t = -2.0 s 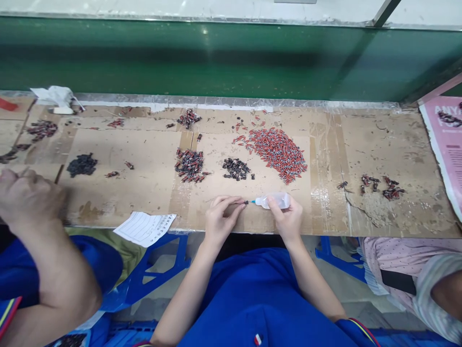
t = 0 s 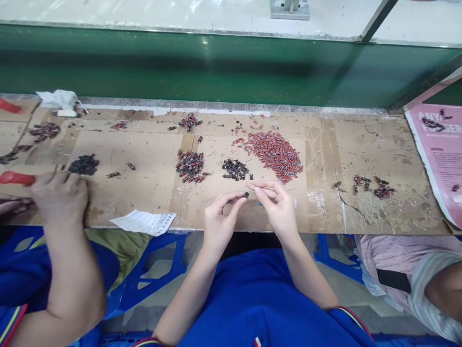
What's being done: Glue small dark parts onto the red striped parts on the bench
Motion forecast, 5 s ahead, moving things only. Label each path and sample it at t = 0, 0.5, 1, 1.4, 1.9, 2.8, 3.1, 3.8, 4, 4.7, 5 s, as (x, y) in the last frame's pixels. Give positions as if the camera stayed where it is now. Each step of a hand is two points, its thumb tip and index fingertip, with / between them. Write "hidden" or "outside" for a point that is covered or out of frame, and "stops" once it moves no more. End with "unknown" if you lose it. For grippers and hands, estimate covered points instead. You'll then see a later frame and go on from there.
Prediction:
clear glue bottle with blue nozzle: (287, 203) (287, 203) (287, 203) (287, 203) (278, 203) (283, 194) (273, 192) (265, 193) (268, 192) (266, 193) (275, 196)
small dark part: (246, 195) (248, 196) (249, 198) (245, 202) (202, 175) hidden hidden hidden hidden hidden hidden
red striped part: (249, 185) (249, 194) (250, 197) (247, 200) (207, 174) hidden hidden hidden hidden hidden hidden
left hand: (244, 199)/(245, 195) (247, 202)/(248, 199) (247, 204)/(249, 200) (244, 204)/(244, 200) (201, 178)/(202, 174) (237, 196)/(240, 197) (237, 199)/(239, 195) stops
right hand: (253, 187)/(254, 188) (248, 194)/(251, 195) (249, 197)/(253, 196) (246, 202)/(250, 200) (267, 209)/(268, 192) (285, 191)/(280, 189) (269, 188)/(270, 194) (261, 190)/(261, 194) (264, 190)/(263, 194) (262, 190)/(262, 195) (269, 196)/(275, 190)

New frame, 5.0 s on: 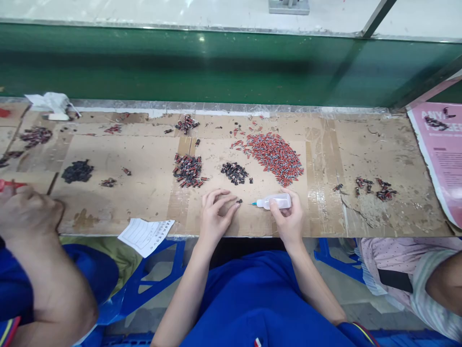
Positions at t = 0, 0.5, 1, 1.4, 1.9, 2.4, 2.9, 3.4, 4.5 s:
clear glue bottle with blue nozzle: (275, 201) (277, 211) (277, 211) hidden hidden hidden hidden (275, 208) (278, 201)
small dark part: (239, 201) (236, 203) (251, 210) (248, 207) (247, 208) (247, 209) (247, 213) (209, 176) hidden
red striped part: hidden (284, 182) (279, 181) (250, 204) (249, 206) (249, 207) (248, 211) (212, 175) hidden
left hand: (237, 203)/(236, 200) (232, 204)/(231, 203) (247, 213)/(250, 210) (244, 212)/(245, 206) (243, 213)/(246, 208) (245, 214)/(246, 209) (249, 213)/(246, 211) (213, 178)/(213, 176) (242, 204)/(243, 198)
right hand: (269, 200)/(275, 193) (285, 183)/(284, 184) (280, 183)/(278, 182) (251, 209)/(248, 204) (249, 212)/(248, 207) (250, 213)/(247, 209) (249, 217)/(246, 208) (269, 214)/(269, 202) (272, 196)/(274, 200)

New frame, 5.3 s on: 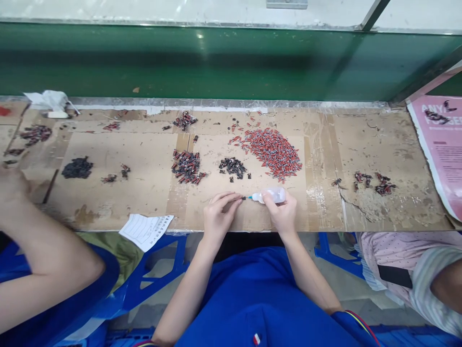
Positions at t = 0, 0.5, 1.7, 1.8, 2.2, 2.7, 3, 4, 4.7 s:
clear glue bottle with blue nozzle: (271, 196) (271, 196) hidden hidden hidden hidden (279, 201) (293, 197) (273, 195)
small dark part: (243, 198) (243, 198) (250, 195) (250, 195) (249, 196) (250, 199) (204, 172) hidden hidden
red striped part: hidden hidden (251, 192) (251, 193) (250, 194) (251, 197) (207, 173) hidden hidden
left hand: (239, 199)/(241, 197) (240, 199)/(240, 197) (247, 199)/(248, 196) (247, 199)/(249, 196) (248, 200)/(249, 197) (252, 201)/(250, 198) (202, 175)/(203, 172) (243, 198)/(244, 197) (240, 200)/(239, 187)
right hand: (262, 192)/(266, 198) (262, 193)/(265, 197) (252, 191)/(255, 193) (250, 193)/(253, 194) (250, 195)/(253, 196) (251, 199)/(252, 199) (269, 207)/(272, 187) (290, 192)/(288, 190) (266, 190)/(271, 196)

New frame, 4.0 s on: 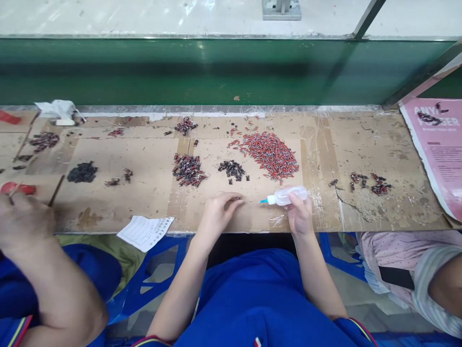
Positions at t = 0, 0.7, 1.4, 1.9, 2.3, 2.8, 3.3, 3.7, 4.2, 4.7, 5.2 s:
clear glue bottle with blue nozzle: (289, 197) (270, 194) (269, 194) (267, 195) (282, 199) (268, 192) (268, 192) (268, 192) (268, 192) (268, 192) (272, 199)
small dark part: (242, 200) (242, 199) (242, 199) (243, 199) (242, 198) (238, 196) (249, 198) (250, 198) (249, 201) (250, 203) (202, 181)
red striped part: hidden hidden hidden hidden hidden (281, 177) (283, 180) (252, 196) (251, 199) (252, 201) (205, 179)
left hand: (241, 200)/(243, 199) (239, 201)/(238, 188) (240, 201)/(238, 194) (240, 200)/(239, 196) (239, 200)/(240, 198) (234, 199)/(234, 197) (246, 203)/(247, 200) (248, 204)/(249, 200) (250, 206)/(251, 201) (252, 206)/(251, 202) (203, 184)/(203, 180)
right hand: (287, 192)/(285, 191) (264, 191)/(269, 197) (264, 192)/(269, 197) (263, 193)/(268, 198) (279, 195)/(290, 189) (276, 177)/(281, 183) (281, 184)/(280, 182) (252, 197)/(251, 196) (250, 201)/(253, 197) (251, 204)/(254, 200) (263, 206)/(272, 190)

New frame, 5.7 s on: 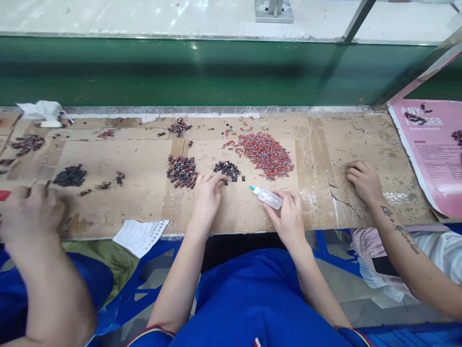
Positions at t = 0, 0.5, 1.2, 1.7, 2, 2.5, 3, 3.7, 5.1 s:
clear glue bottle with blue nozzle: (269, 198) (283, 197) (273, 198) (274, 198) (272, 198) (279, 194) (283, 196) (288, 199) (288, 199)
small dark part: hidden (246, 202) (246, 201) (246, 201) (246, 202) (245, 201) (246, 201) (253, 192) (245, 204)
red striped part: hidden hidden hidden hidden hidden hidden hidden (271, 169) (248, 204)
left hand: (222, 181)/(230, 181) (243, 201)/(246, 202) (245, 203)/(243, 198) (245, 203)/(243, 199) (244, 203)/(242, 199) (242, 202)/(243, 195) (244, 202)/(243, 196) (250, 192)/(254, 188) (247, 208)/(239, 205)
right hand: (268, 203)/(270, 194) (280, 196)/(279, 194) (266, 196)/(272, 201) (268, 195)/(273, 200) (265, 196)/(271, 201) (273, 193)/(282, 188) unknown

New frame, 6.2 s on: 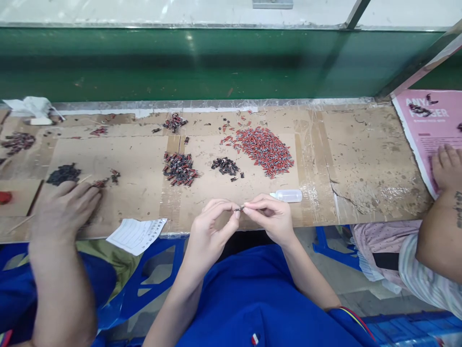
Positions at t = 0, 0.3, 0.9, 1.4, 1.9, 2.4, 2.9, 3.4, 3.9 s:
clear glue bottle with blue nozzle: (287, 196) (287, 196) (290, 193) (297, 192) (276, 195) (274, 195) (273, 195) (284, 193) (276, 194)
small dark part: (240, 208) (232, 200) hidden hidden hidden hidden hidden hidden hidden
red striped part: (243, 206) (235, 200) hidden hidden hidden hidden hidden hidden hidden
small dark part: hidden hidden (216, 163) (242, 191) (246, 197) (247, 197) (248, 197) (244, 196) (244, 195)
left hand: (236, 212)/(240, 214) (225, 202)/(227, 202) (212, 165)/(213, 164) (237, 193)/(241, 192) (243, 200)/(244, 192) (243, 199)/(244, 195) stops
right hand: (244, 211)/(243, 210) (244, 206)/(240, 194) (280, 200)/(283, 188) (289, 191)/(290, 187) (268, 191)/(270, 197) (264, 192)/(267, 199) (265, 193)/(267, 199) (275, 192)/(284, 185) (274, 175)/(272, 180)

